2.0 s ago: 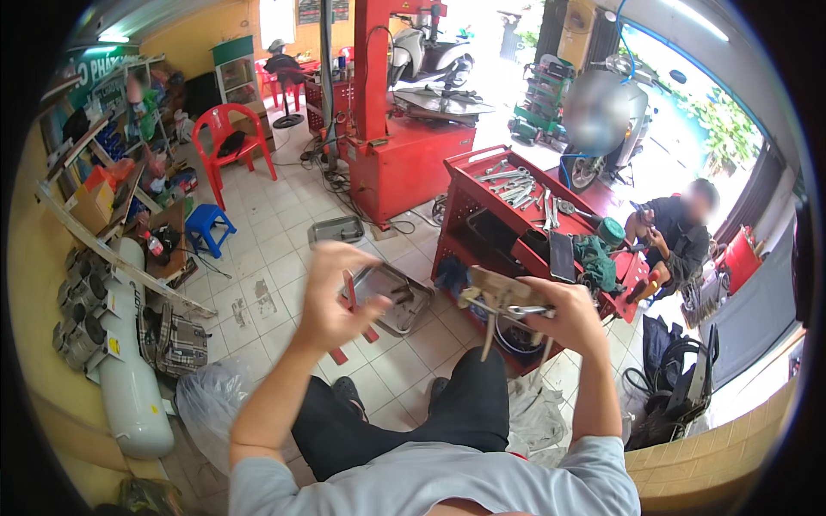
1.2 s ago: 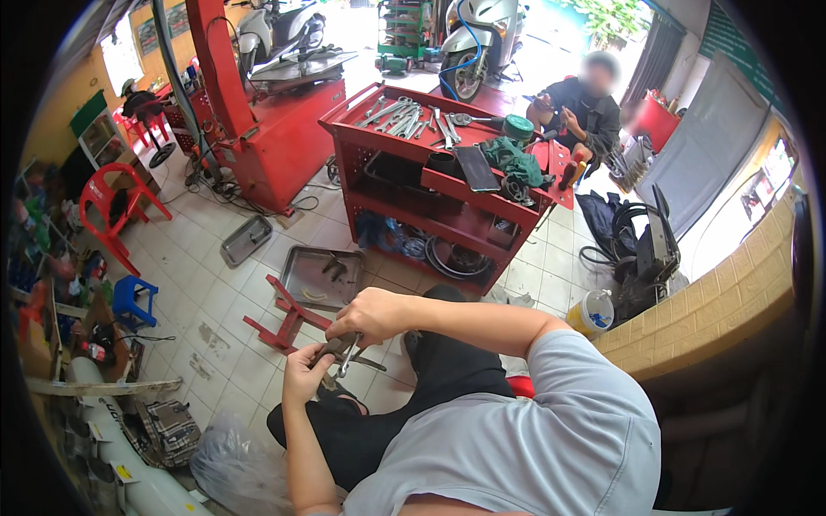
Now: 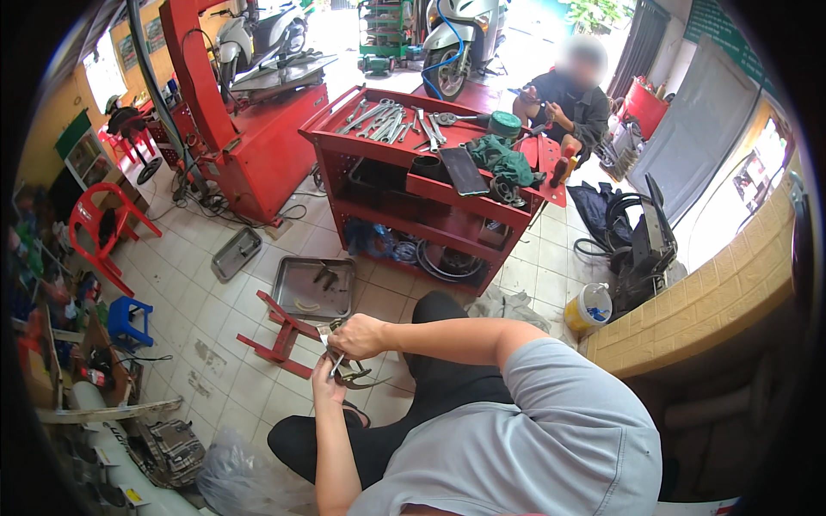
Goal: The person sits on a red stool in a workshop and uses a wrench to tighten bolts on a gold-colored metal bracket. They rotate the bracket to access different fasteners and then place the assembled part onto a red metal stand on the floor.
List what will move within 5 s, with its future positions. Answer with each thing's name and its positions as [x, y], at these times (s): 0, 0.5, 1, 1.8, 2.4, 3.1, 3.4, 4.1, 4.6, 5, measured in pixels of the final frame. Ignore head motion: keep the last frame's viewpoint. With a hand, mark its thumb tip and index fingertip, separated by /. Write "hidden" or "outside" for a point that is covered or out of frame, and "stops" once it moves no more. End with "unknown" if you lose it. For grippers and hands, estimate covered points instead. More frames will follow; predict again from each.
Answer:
gold metal bracket with two curved arms: [343, 365] [347, 364] [344, 355] [339, 358] [343, 356] [351, 351] [351, 364] [354, 379] [327, 356] [334, 360]
silver combination wrench: [339, 359] [337, 350] [340, 348] [334, 346] [338, 348] [332, 303] [239, 326] [187, 210] [592, 108] [343, 286]
right hand: [343, 353]/[342, 343] [339, 352]/[340, 343] [342, 348]/[342, 340] [338, 347]/[340, 340] [341, 351]/[341, 341] [327, 320]/[323, 317] [229, 333]/[209, 322] [204, 270]/[196, 283] [654, 179]/[642, 249] [337, 300]/[334, 302]

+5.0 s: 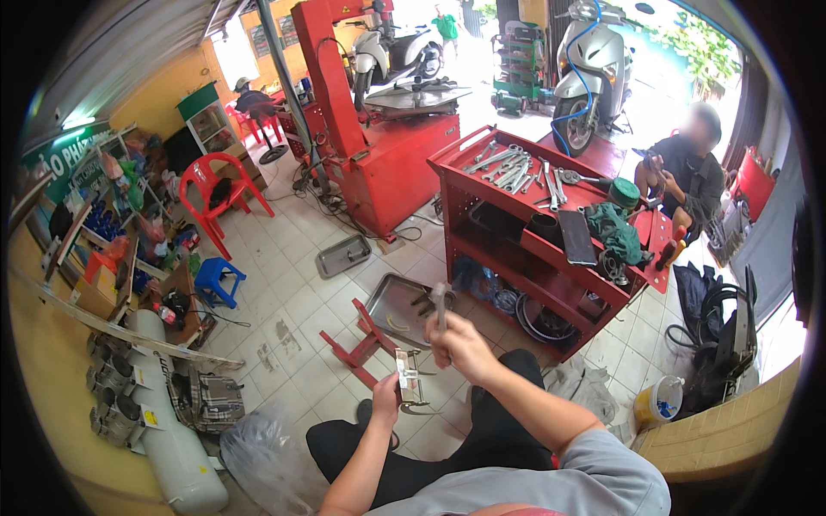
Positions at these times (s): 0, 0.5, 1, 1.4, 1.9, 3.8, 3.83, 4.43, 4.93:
gold metal bracket with two curved arms: [409, 382] [423, 379] [416, 372] [417, 368] [417, 367] [406, 371] [406, 367] [389, 350] [342, 324]
silver combination wrench: [441, 322] [417, 365] [418, 353] [622, 135] [429, 353] [421, 350] [421, 346] [413, 343] [380, 316]
left hand: [396, 372]/[406, 372] [416, 370]/[424, 366] [414, 366]/[419, 362] [411, 364]/[415, 361] [415, 365]/[418, 364] [403, 365]/[408, 367] [403, 366]/[408, 367] [375, 354]/[378, 352] [326, 317]/[336, 314]
right hand: [432, 334]/[428, 334] [415, 370]/[425, 368] [413, 354]/[422, 358] [624, 131]/[615, 131] [420, 363]/[434, 367] [413, 354]/[422, 357] [415, 352]/[423, 355] [413, 365]/[411, 332] [365, 318]/[361, 299]

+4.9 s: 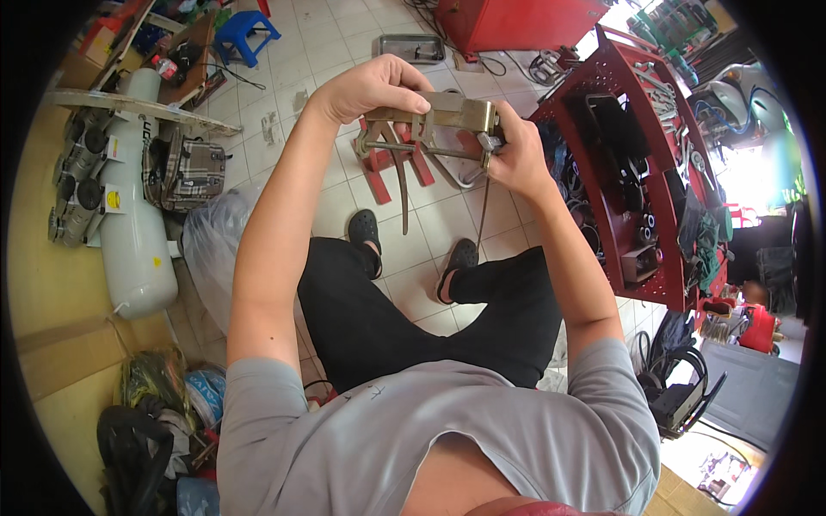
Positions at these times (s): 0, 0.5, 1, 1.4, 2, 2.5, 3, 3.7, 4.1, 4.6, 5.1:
gold metal bracket with two curved arms: [436, 126] [434, 133] [457, 125] [459, 145] [479, 162] [453, 160] [442, 209] [474, 195] [510, 232] [516, 209] [478, 160]
silver combination wrench: [493, 144] [484, 151] [515, 136] [518, 153] [533, 164] [498, 156] [507, 172] [556, 203] [574, 249] [580, 235] [546, 185]
left hand: [426, 108]/[436, 109] [338, 115]/[340, 111] [384, 105]/[422, 101] [393, 120]/[421, 135] [419, 146]/[438, 132] [417, 179]/[413, 164] [427, 198]/[433, 198] [429, 182]/[430, 177] [468, 216]/[469, 189] [470, 190]/[466, 160] [432, 129]/[435, 121]
right hand: [468, 134]/[479, 108] [470, 149]/[479, 124] [489, 138]/[493, 133] [487, 153]/[488, 147] [507, 157]/[498, 162] [484, 169]/[490, 175] [486, 168]/[480, 177] [538, 196]/[510, 176] [565, 231]/[541, 232] [570, 213]/[548, 223] [552, 163]/[529, 173]

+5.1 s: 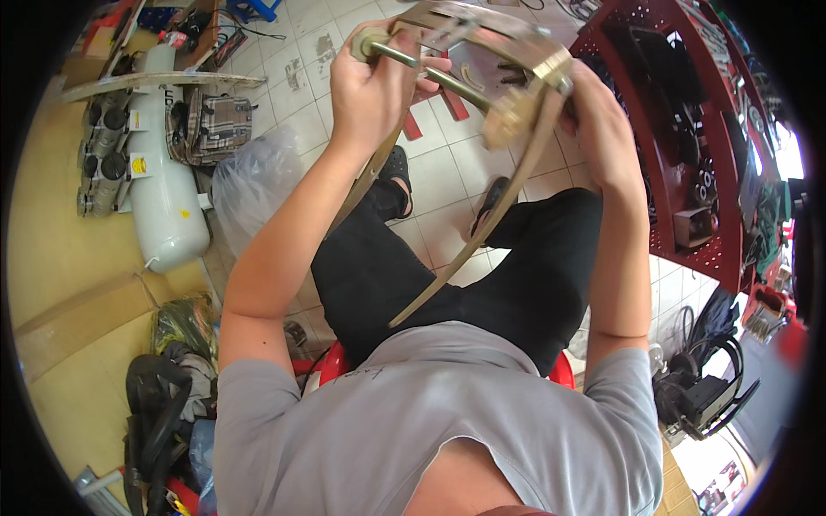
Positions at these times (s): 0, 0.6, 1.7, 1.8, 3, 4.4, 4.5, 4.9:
gold metal bracket with two curved arms: [471, 64] [359, 135] [385, 147] [384, 148] [411, 168] [407, 196] [414, 202] [399, 182]
silver combination wrench: [568, 97] [473, 102] [465, 126] [458, 131] [448, 140] [488, 131] [489, 136] [465, 148]
left hand: [402, 33]/[413, 27] [397, 94]/[425, 89] [402, 118]/[429, 115] [400, 117]/[425, 116] [403, 113]/[420, 109] [423, 151]/[446, 142] [424, 159]/[443, 140] [405, 138]/[424, 134]
right hand: [572, 67]/[545, 82] [480, 102]/[472, 101] [467, 124]/[466, 128] [459, 131]/[462, 142] [443, 134]/[451, 148] [497, 131]/[485, 117] [494, 137]/[478, 121] [465, 150]/[473, 148]

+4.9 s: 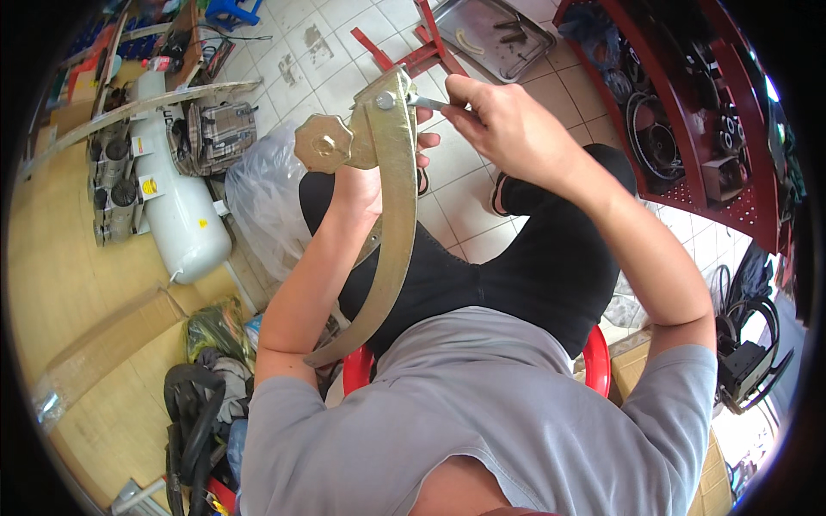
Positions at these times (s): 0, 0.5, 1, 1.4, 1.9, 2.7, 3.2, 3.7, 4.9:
gold metal bracket with two curved arms: [391, 157] [373, 160] [385, 115] [374, 170] [386, 172] [364, 147] [424, 101] [418, 78] [428, 151]
silver combination wrench: [454, 110] [419, 113] [422, 107] [452, 77] [461, 98] [510, 77] [483, 78] [548, 64] [474, 119]
left hand: [388, 110]/[412, 102] [368, 96]/[394, 92] [367, 85]/[391, 74] [385, 102]/[413, 90] [389, 112]/[416, 102] [375, 91]/[396, 78] [372, 77]/[384, 66] [304, 100]/[366, 58] [434, 164]/[402, 114]
right hand: [454, 112]/[464, 108] [426, 122]/[433, 118] [423, 123]/[422, 100] [471, 76]/[458, 60] [472, 101]/[467, 87] [499, 103]/[496, 98] [451, 86]/[426, 80] [510, 62]/[479, 77] [434, 135]/[440, 150]

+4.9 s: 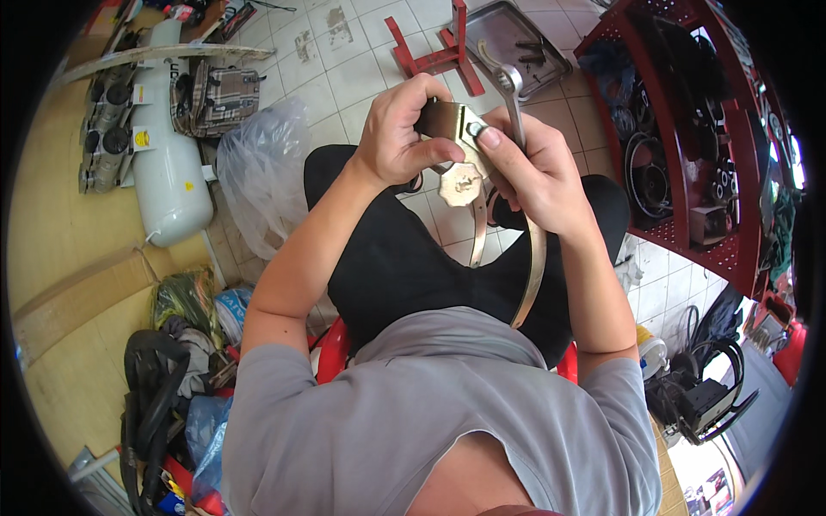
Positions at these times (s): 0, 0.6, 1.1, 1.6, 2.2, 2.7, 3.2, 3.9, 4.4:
gold metal bracket with two curved arms: [467, 148] [586, 84] [583, 151] [602, 168] [619, 173] [549, 90] [536, 110] [513, 96] [525, 36]
silver combination wrench: [518, 129] [671, 96] [615, 78] [621, 83] [615, 81] [636, 86] [573, 62] [556, 109] [568, 62]
left hand: [474, 161]/[445, 108] [486, 80]/[515, 63] [590, 149]/[599, 150] [607, 190]/[601, 185] [614, 202]/[585, 209] [421, 48]/[438, 25] [548, 138]/[520, 79] [519, 129]/[517, 69] [495, 34]/[516, 3]
right hand: [481, 134]/[476, 149] [684, 111]/[645, 140] [618, 95]/[581, 77] [620, 96]/[584, 102] [628, 103]/[594, 102] [621, 77]/[601, 107] [561, 62]/[538, 86] [563, 85]/[527, 80] [581, 34]/[532, 19]

